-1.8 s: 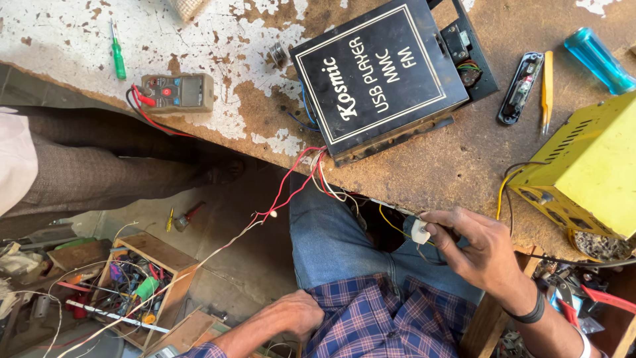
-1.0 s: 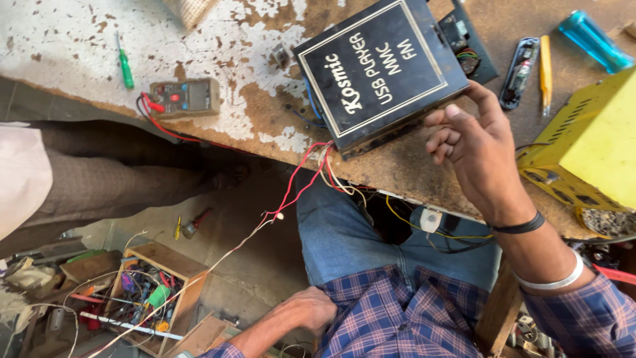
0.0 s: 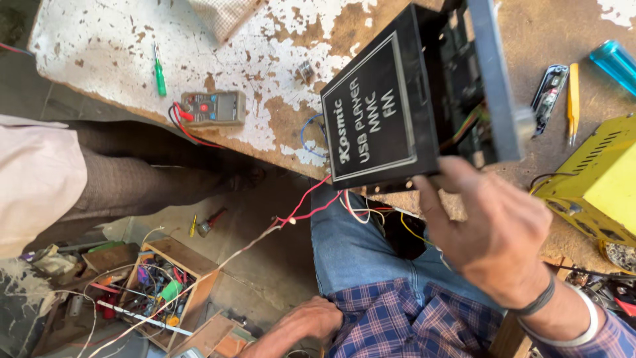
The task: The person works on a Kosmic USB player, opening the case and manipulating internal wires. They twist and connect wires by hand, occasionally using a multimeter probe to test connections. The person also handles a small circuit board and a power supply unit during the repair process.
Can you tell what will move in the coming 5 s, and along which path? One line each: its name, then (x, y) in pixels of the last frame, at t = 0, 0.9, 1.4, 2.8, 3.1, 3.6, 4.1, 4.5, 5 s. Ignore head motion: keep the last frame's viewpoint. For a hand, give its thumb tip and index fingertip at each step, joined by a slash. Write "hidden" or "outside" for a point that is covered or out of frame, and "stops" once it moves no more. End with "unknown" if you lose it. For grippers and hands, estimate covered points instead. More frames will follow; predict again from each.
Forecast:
black Kosmic USB player: (412, 104) (376, 107) (379, 106) (379, 109) (382, 110) (407, 115) (417, 137) (420, 139) (414, 150)
left hand: (323, 342)/(327, 331) (413, 189)/(341, 140) (411, 185)/(345, 141) (409, 184)/(342, 140) (409, 184)/(340, 142) (416, 184)/(374, 139) (415, 181)/(426, 147) (418, 195)/(433, 144) (440, 233)/(444, 206)
right hand: (421, 182)/(447, 161) (469, 175)/(484, 140) (459, 135)/(463, 110) (456, 165)/(465, 105) (450, 158)/(454, 116) (507, 158)/(494, 116) (489, 216)/(551, 159) (442, 232)/(483, 182) (464, 258)/(472, 238)

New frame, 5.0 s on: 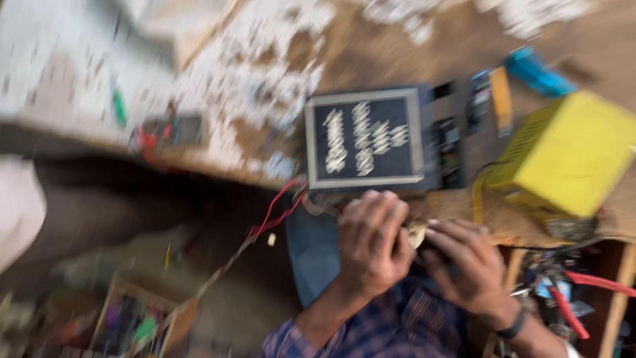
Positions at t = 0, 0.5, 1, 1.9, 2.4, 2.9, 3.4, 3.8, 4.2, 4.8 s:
long twisted white and red wire: (204, 286) (204, 286) (204, 286) (204, 286) (204, 286) (204, 286) (204, 286) (204, 286) outside outside
pair of red wire leads: (278, 207) (278, 207) (278, 207) (278, 207) (278, 207) (278, 207) (278, 207) (278, 207) (278, 207) (295, 224)
left hand: (402, 231)/(399, 205) (380, 306)/(380, 296) (304, 315)/(298, 315) (326, 307)/(324, 294) (370, 265)/(365, 253) (401, 252)/(399, 236) (406, 239)/(408, 228) (378, 268)/(377, 258) (241, 268)/(233, 261) (244, 262)/(246, 263)
right hand: (429, 252)/(431, 231) (434, 252)/(432, 249) (427, 249)/(427, 248) (423, 268)/(418, 252) (413, 228)/(420, 207) (429, 220)/(455, 182) (441, 198)/(472, 146) (401, 309)/(390, 290) (326, 303)/(322, 296) (263, 249)/(271, 254)

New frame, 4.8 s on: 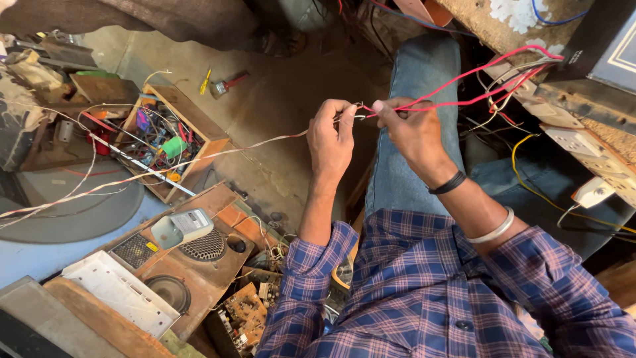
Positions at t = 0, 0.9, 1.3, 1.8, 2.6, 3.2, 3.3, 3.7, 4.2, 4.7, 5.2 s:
long twisted white and red wire: (179, 166) (181, 171) (235, 150) (278, 183) (312, 198) (328, 192) (333, 191) (341, 198) (339, 204) (331, 203) (319, 205)
pair of red wire leads: (462, 87) (456, 87) (459, 80) (448, 64) stops
pair of white wire leads: (497, 101) (497, 101) (497, 101) (497, 101) (516, 131) (517, 133) (519, 134) (511, 129) (516, 131) (510, 132) (502, 129)
left hand: (354, 106)/(349, 110) (340, 135)/(346, 135) (365, 164)/(367, 164) (426, 177)/(423, 169) (475, 181)/(473, 172) (480, 186)/(475, 179) (481, 188)/(478, 179) (484, 184)/(483, 182) (478, 185)/(478, 182) (481, 186)/(481, 186) (474, 184)/(475, 183)
right hand: (378, 103)/(379, 114) (381, 107)/(375, 114) (372, 116)/(377, 126) (483, 132)/(473, 126) (485, 186)/(485, 163) (484, 192)/(483, 176) (483, 195)/(484, 178) (489, 195)/(502, 179) (488, 200)/(513, 186) (476, 206)/(475, 196) (486, 192)/(479, 196)

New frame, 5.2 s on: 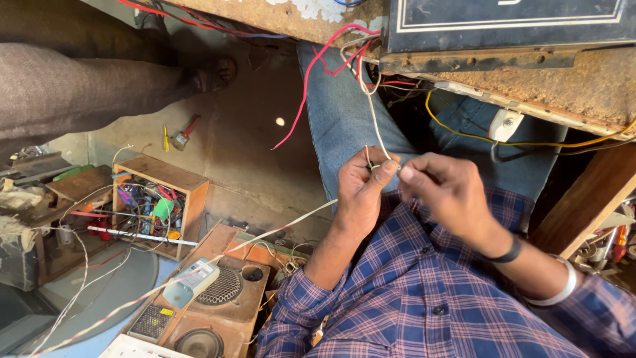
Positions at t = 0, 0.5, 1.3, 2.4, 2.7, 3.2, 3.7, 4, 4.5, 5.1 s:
long twisted white and red wire: (194, 270) (184, 274) (222, 231) (139, 265) (142, 265) (146, 261) (147, 256) (156, 251) (163, 244) (169, 237)
pair of white wire leads: (374, 114) (375, 114) (382, 104) (364, 101) (366, 107) (363, 113) (356, 120) (360, 126) (361, 127) (371, 119)
left hand: (393, 166)/(396, 163) (391, 164)/(396, 163) (339, 162)/(342, 153) (342, 172)/(345, 155) (344, 173)/(345, 155) (350, 177)/(352, 168) (373, 190)/(365, 184) (382, 180)/(375, 178) (388, 179)/(380, 181) (389, 176)/(387, 173)
right hand: (405, 169)/(405, 174) (404, 173)/(410, 164) (394, 89)/(380, 105) (361, 173)/(355, 163) (361, 176)/(357, 168) (363, 182)/(354, 161) (384, 187)/(369, 173) (396, 172)/(407, 172) (416, 185)/(401, 171) (414, 185)/(401, 166)

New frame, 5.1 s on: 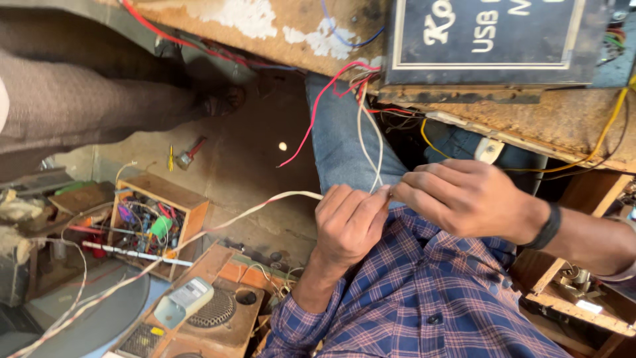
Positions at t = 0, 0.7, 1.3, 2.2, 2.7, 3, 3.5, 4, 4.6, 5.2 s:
black Kosmic USB player: (502, 42) (502, 42) (500, 12) (501, 15) (450, 33) (451, 33) (411, 66) (411, 66) (411, 66) (495, 38)
long twisted white and red wire: (184, 246) (259, 226) (253, 234) (206, 255) (144, 282) (130, 293) (134, 289) (148, 282) (153, 276) (178, 249)
pair of white wire leads: (370, 139) (377, 137) (371, 130) (367, 130) (347, 135) (345, 137) (344, 150) (354, 138) (355, 127) (362, 135)
left hand: (385, 191)/(383, 187) (398, 182)/(395, 176) (393, 180)/(389, 175) (386, 172)/(381, 167) (353, 176)/(350, 172) (332, 179)/(332, 175) (342, 181)/(341, 178) (334, 186)/(337, 182) (333, 189)/(336, 184) (384, 184)/(380, 177)
right hand: (408, 199)/(396, 182) (567, 105)/outside (540, 119)/(611, 51) (537, 123)/(587, 73) (502, 134)/(534, 57) (499, 123)/(541, 92) (534, 126)/(543, 134) (361, 196)/(344, 161) (344, 169)/(335, 155) (547, 149)/(575, 107)

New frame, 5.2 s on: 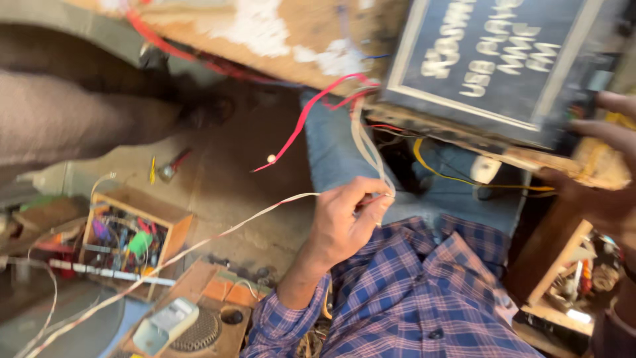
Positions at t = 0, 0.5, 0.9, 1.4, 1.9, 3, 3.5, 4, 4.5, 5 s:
black Kosmic USB player: (497, 65) (518, 51) outside outside (549, 5) (500, 42) (515, 31) (501, 38) (503, 45) (502, 45)
long twisted white and red wire: (179, 257) (264, 231) (259, 240) (185, 262) (169, 257) (230, 215) (241, 207) (240, 210) (247, 211) (249, 208)
pair of white wire leads: (368, 149) (397, 163) (407, 160) (397, 172) hidden (348, 129) stops
left hand: (387, 198)/(384, 191) (396, 152)/(391, 149) (389, 134)/(384, 131) (376, 150)/(370, 147) (420, 160)/(417, 146) (421, 158)/(413, 152) (418, 157)/(405, 155) (418, 155)/(404, 157) (420, 157)/(406, 158) (414, 157)/(406, 156)
right hand: (540, 171)/(567, 134) (557, 155)/(558, 132) (599, 171)/(629, 175) (555, 166)/(592, 179) (542, 182)/(567, 159) (486, 101)/(492, 96) (471, 89)/(500, 85) (500, 80)/(532, 85) (495, 82)/(532, 88) (488, 82)/(517, 81)

